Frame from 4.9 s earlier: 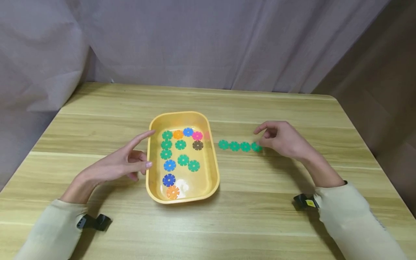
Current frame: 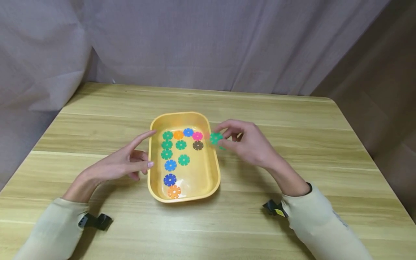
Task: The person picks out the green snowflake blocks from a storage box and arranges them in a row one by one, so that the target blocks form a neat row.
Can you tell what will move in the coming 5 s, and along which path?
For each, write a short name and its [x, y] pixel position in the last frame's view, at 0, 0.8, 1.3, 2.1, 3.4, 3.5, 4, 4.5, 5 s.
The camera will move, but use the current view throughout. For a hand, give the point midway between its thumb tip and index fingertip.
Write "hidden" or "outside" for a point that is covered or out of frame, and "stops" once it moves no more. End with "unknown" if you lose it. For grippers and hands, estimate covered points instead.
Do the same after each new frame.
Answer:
green snowflake block: [216, 138] [241, 135] [255, 136] [271, 142] [268, 147] [268, 148] [266, 148] [267, 149] hidden
right hand: [224, 138] [248, 135] [262, 135] [277, 140] [275, 147] [275, 147] [275, 147] [270, 135] [241, 136]

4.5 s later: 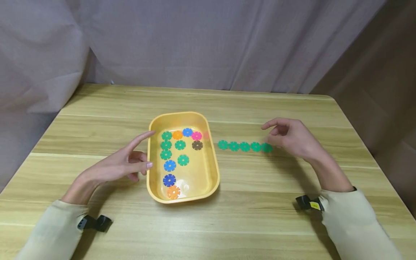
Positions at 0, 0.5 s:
right hand: [269, 134] [240, 135]

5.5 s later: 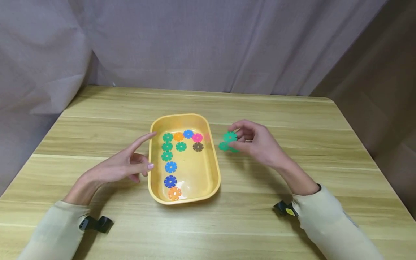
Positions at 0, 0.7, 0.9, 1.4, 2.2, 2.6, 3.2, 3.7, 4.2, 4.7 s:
green snowflake block: [231, 137] [249, 139] [255, 140] [269, 139] [279, 145] [279, 147] [279, 149] stops
right hand: [236, 139] [254, 139] [260, 139] [274, 139] [285, 144] [284, 146] [283, 148] [283, 149] [283, 142] [254, 132]

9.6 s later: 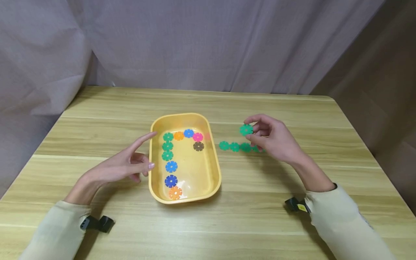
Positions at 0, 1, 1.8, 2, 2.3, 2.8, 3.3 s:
green snowflake block: hidden [290, 137] [291, 147] [291, 147] stops

